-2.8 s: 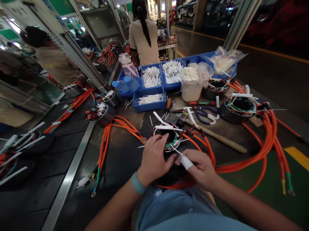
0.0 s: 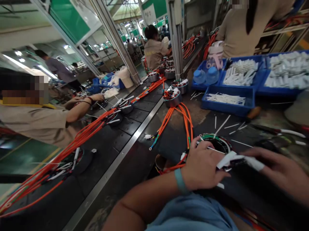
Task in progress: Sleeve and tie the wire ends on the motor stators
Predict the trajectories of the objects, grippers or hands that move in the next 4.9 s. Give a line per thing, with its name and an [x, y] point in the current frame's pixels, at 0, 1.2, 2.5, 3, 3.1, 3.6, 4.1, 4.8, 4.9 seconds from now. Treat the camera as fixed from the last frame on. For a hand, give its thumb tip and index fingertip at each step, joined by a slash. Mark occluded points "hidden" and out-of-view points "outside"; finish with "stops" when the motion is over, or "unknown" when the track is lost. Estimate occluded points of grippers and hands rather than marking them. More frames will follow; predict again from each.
motor stator with orange cables: [216, 155] [211, 145] stops
left hand: [229, 175]/[225, 159] [181, 151]/[186, 145] [193, 155]/[203, 152] [194, 154]/[205, 150] [194, 155]/[205, 150] [195, 160]/[198, 149] [195, 160]/[197, 157] [195, 152]/[209, 147] [195, 154]/[210, 150]

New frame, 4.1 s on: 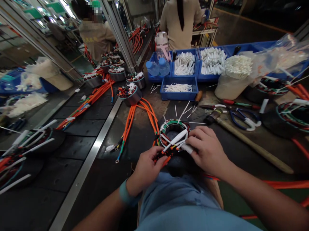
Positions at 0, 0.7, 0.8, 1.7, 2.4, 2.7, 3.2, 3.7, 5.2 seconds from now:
left hand: [166, 156]/[167, 152] [164, 150]/[175, 139] [165, 151]/[176, 141] [164, 153]/[176, 141] [166, 155]/[167, 135] [179, 151]/[179, 142] [181, 154]/[176, 141] [170, 153]/[166, 131] [160, 151]/[164, 140]
right hand: [188, 145]/[186, 146] [191, 145]/[182, 140] [192, 146]/[181, 137] [184, 144]/[179, 142] [187, 143]/[177, 140] [183, 146]/[178, 143] [177, 141]/[180, 142] [176, 143]/[179, 142] [177, 145]/[171, 134]

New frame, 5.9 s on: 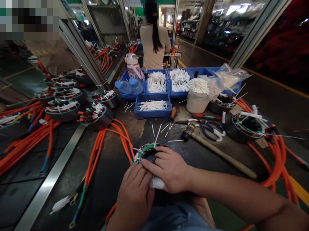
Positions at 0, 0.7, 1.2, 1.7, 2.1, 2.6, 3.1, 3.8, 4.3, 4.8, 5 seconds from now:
motor stator with orange cables: [150, 161] [154, 165] [154, 169] [152, 170] [153, 170] [152, 171] [152, 174] [151, 172] [151, 172] [151, 175] [148, 171]
white cable tie: hidden hidden [215, 91] [181, 216] [178, 213] [163, 192] [158, 193] [161, 189] [161, 189] [157, 189] hidden
left hand: [150, 184]/[156, 172] [153, 183]/[160, 171] [157, 186]/[161, 172] [158, 186]/[161, 172] [157, 186]/[161, 172] [157, 187]/[161, 176] [155, 187]/[162, 175] [155, 192]/[163, 177] [155, 192]/[163, 178] [155, 192]/[160, 176] [157, 191]/[157, 187]
right hand: [151, 190]/[141, 166] [211, 97]/[208, 94] [219, 88]/[217, 85] outside outside [169, 202]/[160, 195] [169, 199]/[162, 195] [164, 193]/[164, 188] [166, 193]/[160, 187] [161, 194]/[166, 193] [156, 173]/[160, 174]

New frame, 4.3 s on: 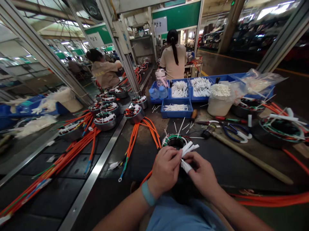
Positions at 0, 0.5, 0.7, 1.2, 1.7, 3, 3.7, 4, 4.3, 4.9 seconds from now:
left hand: [178, 161]/[185, 151] [178, 161]/[182, 152] [179, 161]/[179, 161] [184, 167]/[179, 156] [184, 165]/[178, 159] [179, 159]/[184, 148] [185, 158]/[180, 159] [183, 158]/[182, 158] [183, 162]/[183, 158] [180, 155]/[182, 152]
right hand: [187, 166]/[182, 160] [184, 160]/[187, 163] [180, 147]/[182, 150] [179, 157]/[178, 155] [177, 149]/[180, 153] [195, 158]/[187, 155] [192, 153]/[183, 147] [189, 161]/[182, 155] [182, 156]/[184, 156] [192, 92]/[192, 91]

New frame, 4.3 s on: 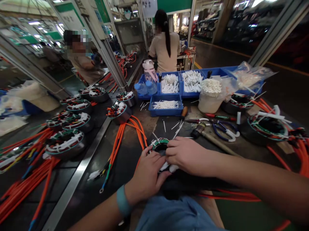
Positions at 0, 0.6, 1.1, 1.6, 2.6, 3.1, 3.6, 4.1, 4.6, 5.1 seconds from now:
white insulating sleeve: hidden hidden hidden [184, 161] [169, 169] [159, 174] [163, 171] [166, 173] stops
left hand: [169, 171]/[170, 165] [166, 163]/[169, 158] [170, 168]/[171, 158] [174, 177]/[171, 161] [174, 178]/[169, 165] [164, 181]/[158, 175] [165, 176]/[168, 157] [169, 179]/[171, 164] [168, 174]/[169, 168] [170, 175]/[170, 168]
right hand: [168, 166]/[170, 165] [182, 88]/[183, 87] [185, 86]/[188, 87] [197, 164]/[187, 163] [185, 172]/[170, 155] [177, 167]/[176, 170] [176, 166]/[175, 169] [183, 165]/[178, 164] [176, 158]/[177, 162] [181, 163]/[174, 165]

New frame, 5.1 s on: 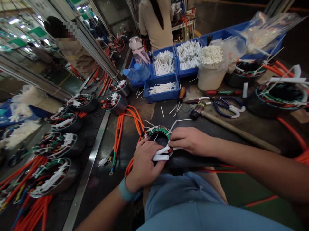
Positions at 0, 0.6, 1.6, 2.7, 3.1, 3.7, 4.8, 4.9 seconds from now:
white insulating sleeve: [161, 158] [161, 155] [165, 155] [167, 152] [168, 152] [168, 152] hidden hidden
white cable tie: hidden hidden hidden [220, 60] [206, 103] [181, 178] [168, 158] [169, 162]
left hand: [166, 158]/[166, 151] [165, 158]/[167, 155] [165, 158]/[165, 155] [164, 157]/[166, 152] [166, 156]/[168, 151] [167, 156]/[167, 151] [163, 159]/[173, 150] [163, 159]/[172, 150]
right hand: [175, 146]/[170, 149] [168, 148]/[171, 150] [168, 150]/[170, 156] [226, 53]/[222, 49] unknown

